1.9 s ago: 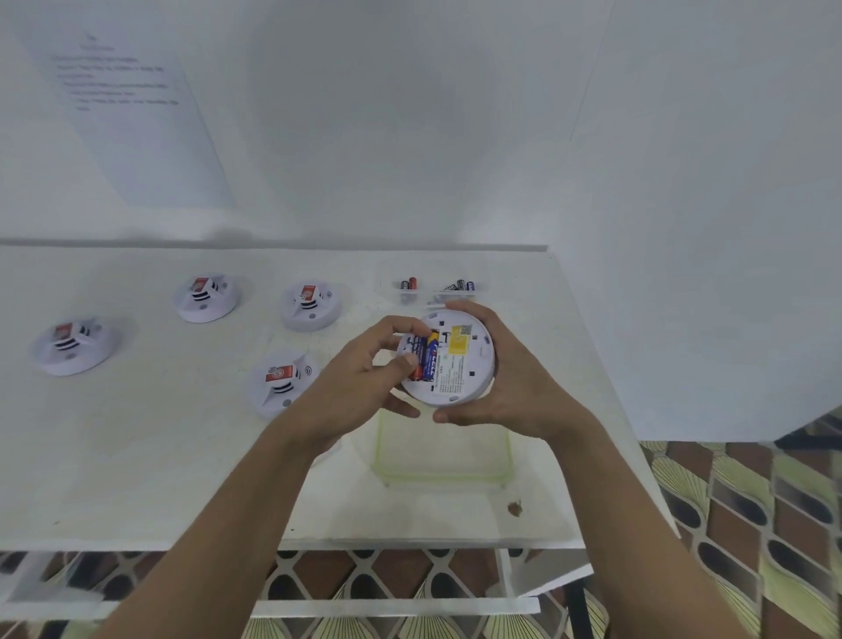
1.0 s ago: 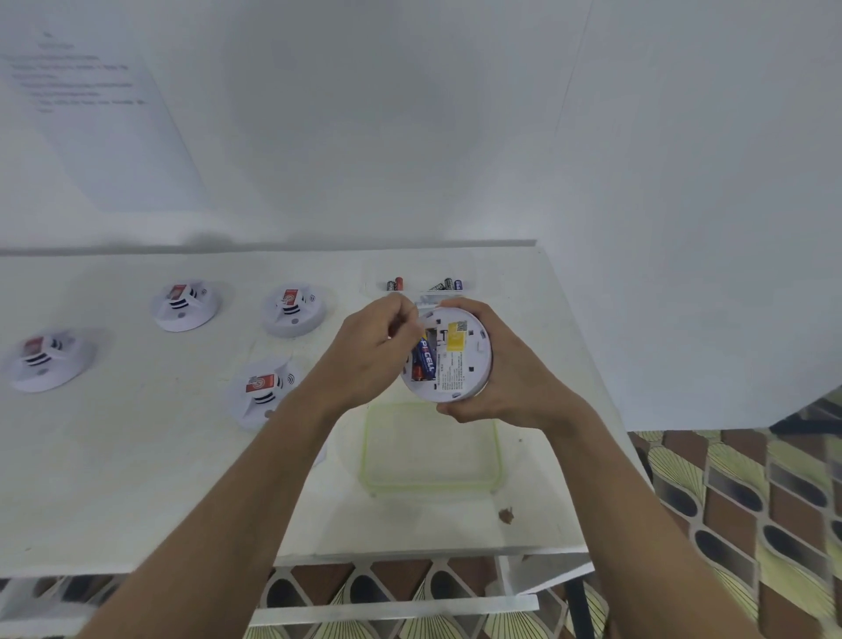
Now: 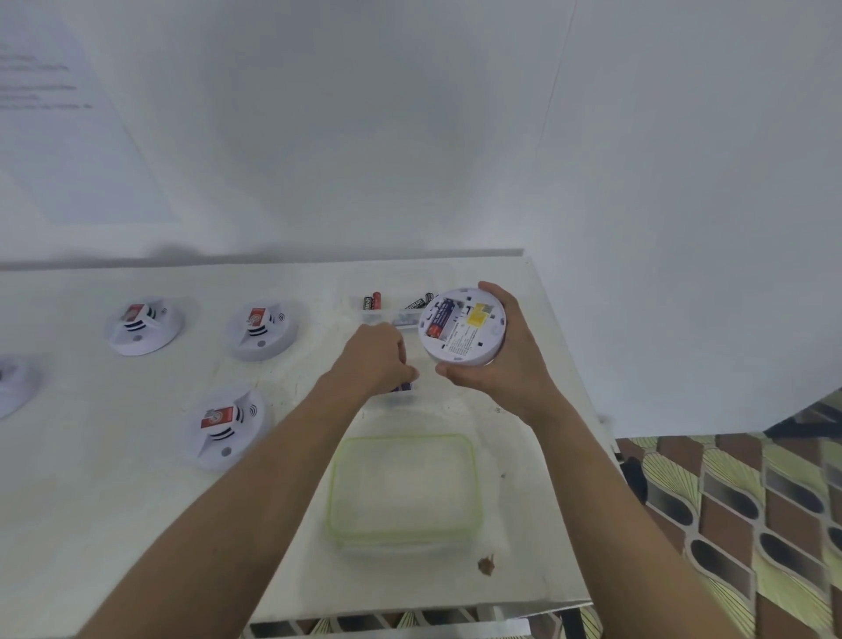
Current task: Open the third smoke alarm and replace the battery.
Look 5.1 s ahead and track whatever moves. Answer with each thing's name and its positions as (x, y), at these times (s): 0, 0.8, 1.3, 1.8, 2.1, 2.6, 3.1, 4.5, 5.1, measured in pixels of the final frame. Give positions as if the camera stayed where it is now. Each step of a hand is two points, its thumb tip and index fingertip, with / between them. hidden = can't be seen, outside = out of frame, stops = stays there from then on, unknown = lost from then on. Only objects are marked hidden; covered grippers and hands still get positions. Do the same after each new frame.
white round smoke alarm: (462, 325) (489, 346) (518, 374) (537, 398) (539, 397) (500, 384) (492, 340) (482, 277) (479, 283)
blue and yellow AA battery: (391, 358) (404, 389) stops
blue and red AA battery: (441, 318) (462, 348) (487, 384) (509, 411) (512, 409) (477, 371) (412, 356) (412, 381) (412, 381)
left hand: (417, 371)/(402, 366) (451, 356)/(469, 329) (486, 393)/(503, 380) (508, 426)/(517, 404) (504, 421)/(521, 401) (464, 384)/(466, 367) (407, 349)/(418, 343) (416, 297)/(412, 284) (414, 278)/(418, 272)
right hand: (441, 374)/(475, 294) (484, 400)/(489, 309) (519, 432)/(506, 334) (544, 456)/(523, 355) (541, 458)/(531, 357) (479, 438)/(509, 351) (465, 381)/(510, 312) (454, 309)/(503, 258) (454, 317)/(495, 262)

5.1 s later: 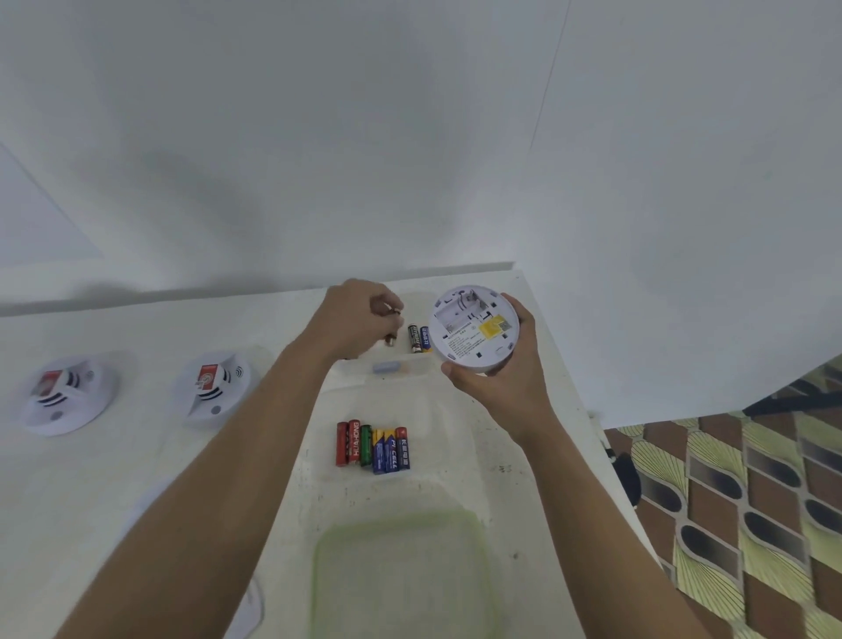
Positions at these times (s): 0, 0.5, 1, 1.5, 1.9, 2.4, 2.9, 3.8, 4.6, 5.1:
white round smoke alarm: (474, 327) (451, 347) (442, 354) (454, 352) (458, 348) (478, 336) (505, 337) (486, 363) (482, 396) (511, 451)
black AA battery: (391, 327) (396, 301) (429, 323) (437, 343) (443, 344) (470, 326) (495, 326) (471, 355) (464, 389) (492, 448)
black AA battery: (414, 339) (414, 339) (414, 339) (414, 339) (414, 339) (414, 339) (415, 335) (456, 355) (451, 386) (481, 449)
left hand: (395, 317)/(399, 308) (424, 310)/(422, 301) (435, 318)/(423, 300) (438, 324)/(454, 318) (436, 331)/(455, 324) (412, 302)/(422, 301) (421, 346)/(413, 325) (452, 370)/(466, 339) (443, 404)/(467, 371) (473, 461)/(494, 425)
right hand: (447, 370)/(490, 300) (438, 396)/(464, 315) (430, 402)/(454, 316) (439, 401)/(464, 314) (444, 399)/(468, 315) (458, 383)/(493, 307) (482, 380)/(521, 309) (472, 421)/(493, 328) (473, 460)/(487, 355) (510, 524)/(514, 403)

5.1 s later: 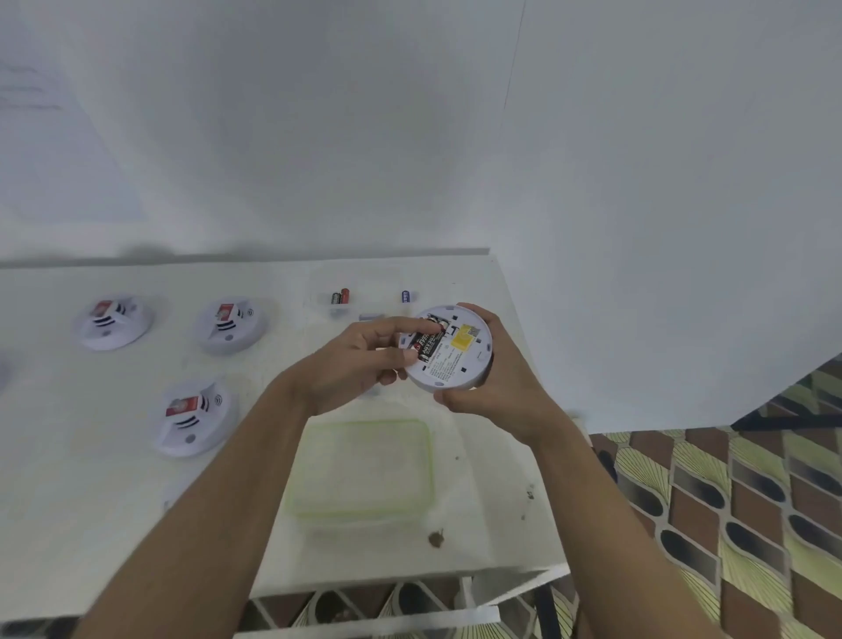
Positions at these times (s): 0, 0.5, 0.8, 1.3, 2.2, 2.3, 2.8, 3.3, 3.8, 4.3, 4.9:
white round smoke alarm: (446, 348) (419, 375) (375, 384) (260, 404) (235, 400) (234, 402) (209, 411) (167, 432) stops
white mounting plate: (176, 491) (176, 491) (176, 491) (176, 491) (183, 493) (180, 493) (66, 430) (99, 447) (96, 454) (110, 444) (107, 443)
black AA battery: (432, 344) (403, 372) (359, 380) (242, 403) (222, 391) (219, 394) (192, 405) hidden hidden hidden hidden
black AA battery: (421, 340) (393, 369) (346, 378) (226, 400) (205, 387) (201, 390) (172, 403) hidden hidden hidden hidden
left hand: (416, 352)/(436, 331) (383, 381)/(411, 363) (335, 387)/(362, 371) (219, 407)/(244, 390) (203, 517)/(192, 480) (195, 519)/(192, 467) (70, 456)/(90, 419) (117, 471)/(142, 397) (110, 476)/(148, 400) (131, 461)/(151, 393) (112, 470)/(160, 395)
right hand: (440, 399)/(451, 314) (416, 431)/(420, 340) (372, 443)/(374, 350) (259, 467)/(265, 365) (218, 461)/(246, 371) (218, 462)/(244, 375) (195, 477)/(220, 376) (166, 494)/(180, 390) (168, 496)/(174, 394) (175, 495)/(173, 393) (165, 481)/(177, 387)

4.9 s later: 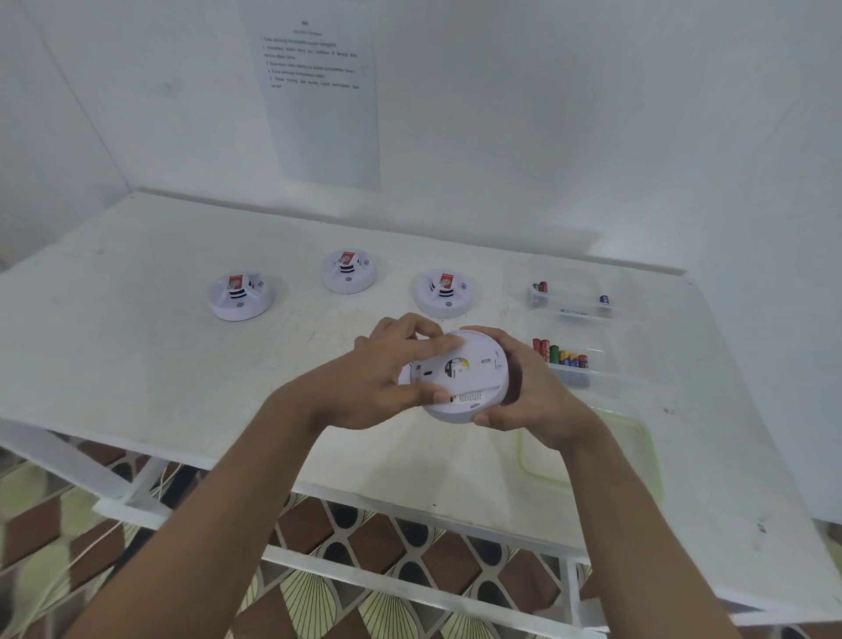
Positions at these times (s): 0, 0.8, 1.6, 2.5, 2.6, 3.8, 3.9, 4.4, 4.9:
white round smoke alarm: (462, 375) (460, 355) (422, 326) (419, 327) (420, 326) (351, 334) (342, 335) (321, 324) (326, 296)
white mounting plate: (455, 368) (456, 335) hidden hidden hidden hidden hidden hidden hidden
left hand: (448, 391)/(462, 339) (443, 379)/(439, 331) (426, 353)/(393, 287) (426, 357)/(393, 286) (425, 354)/(393, 285) (345, 353)/(329, 299) (337, 353)/(320, 300) (317, 342)/(292, 290) (319, 314)/(302, 264)
right hand: (472, 413)/(459, 337) (474, 361)/(460, 328) (452, 331)/(457, 290) (444, 337)/(452, 295) (444, 335)/(453, 294) (375, 338)/(382, 301) (368, 340)/(376, 302) (344, 326)/(352, 291) (343, 296)/(347, 271)

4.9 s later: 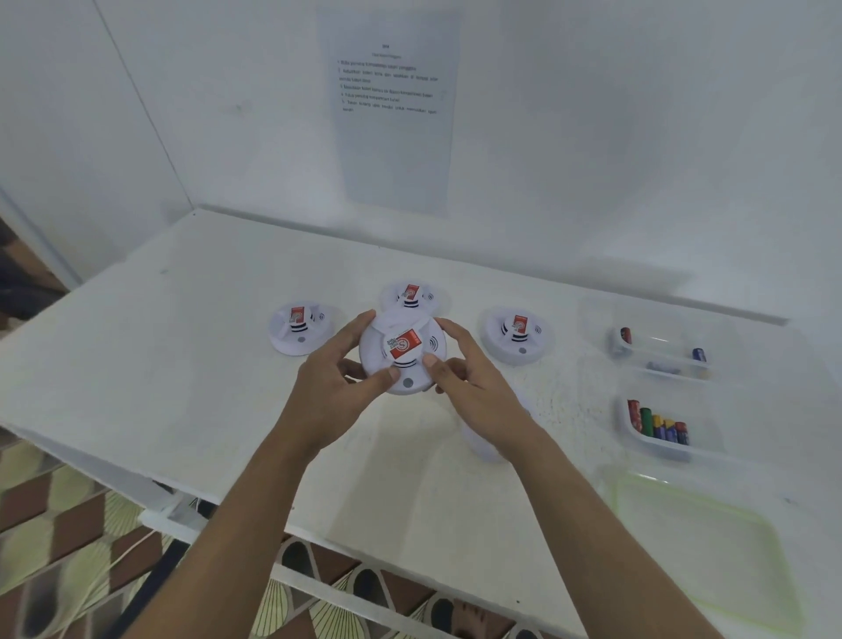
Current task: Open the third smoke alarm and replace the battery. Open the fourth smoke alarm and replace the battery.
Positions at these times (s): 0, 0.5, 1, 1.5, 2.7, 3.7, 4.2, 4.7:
white round smoke alarm: (403, 350) (401, 323) (401, 321) (393, 341) (392, 372) stops
white round smoke alarm: (410, 299) (410, 299) (410, 299) (410, 299) (409, 305) (398, 302) (459, 393) (541, 442)
white mounting plate: hidden hidden hidden hidden hidden hidden (447, 399) (563, 459)
left hand: (394, 370)/(380, 315) (393, 338)/(371, 290) (394, 334)/(369, 286) (388, 355)/(369, 320) (346, 396)/(327, 376) (347, 391)/(333, 366) (405, 405)/(421, 399) (519, 463)/(512, 423)
right hand: (422, 353)/(425, 321) (423, 325)/(426, 296) (419, 324)/(428, 293) (408, 339)/(415, 315) (409, 320)/(416, 301) (371, 327)/(424, 280) (437, 449)/(446, 377) (543, 524)/(550, 417)

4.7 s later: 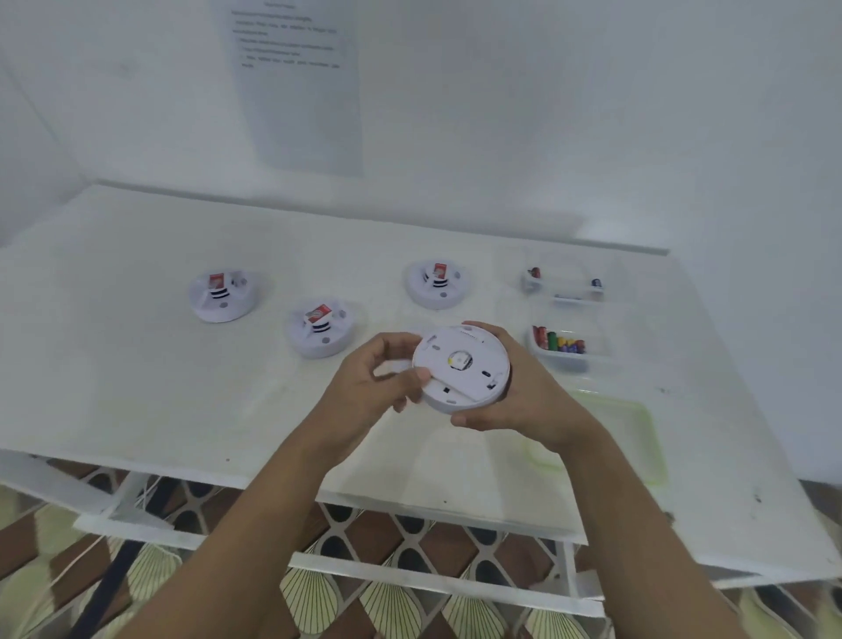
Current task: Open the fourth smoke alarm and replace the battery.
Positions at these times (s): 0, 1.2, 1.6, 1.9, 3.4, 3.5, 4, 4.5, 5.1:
white round smoke alarm: (462, 369) (639, 387) (623, 386) (612, 360) (608, 355) (605, 367) (596, 350) (629, 351) (663, 352)
white mounting plate: (460, 361) (576, 378) (552, 372) (469, 410) (472, 434) stops
black AA battery: hidden hidden (595, 380) (587, 359) (572, 332) (565, 345) (546, 341) (570, 353) (610, 355)
left hand: (429, 375)/(424, 345) (600, 407)/(567, 351) (567, 396)/(541, 353) (488, 433)/(460, 397) (534, 347)/(522, 360) (534, 343)/(520, 348) (529, 345)/(505, 321) (551, 349)/(573, 330) (610, 319)/(607, 332)
right hand: (455, 425)/(457, 336) (608, 428)/(565, 345) (595, 431)/(564, 343) (573, 404)/(582, 325) (603, 331)/(592, 327) (598, 332)/(582, 333) (580, 342)/(568, 315) (581, 409)/(581, 315) (615, 407)/(622, 314)

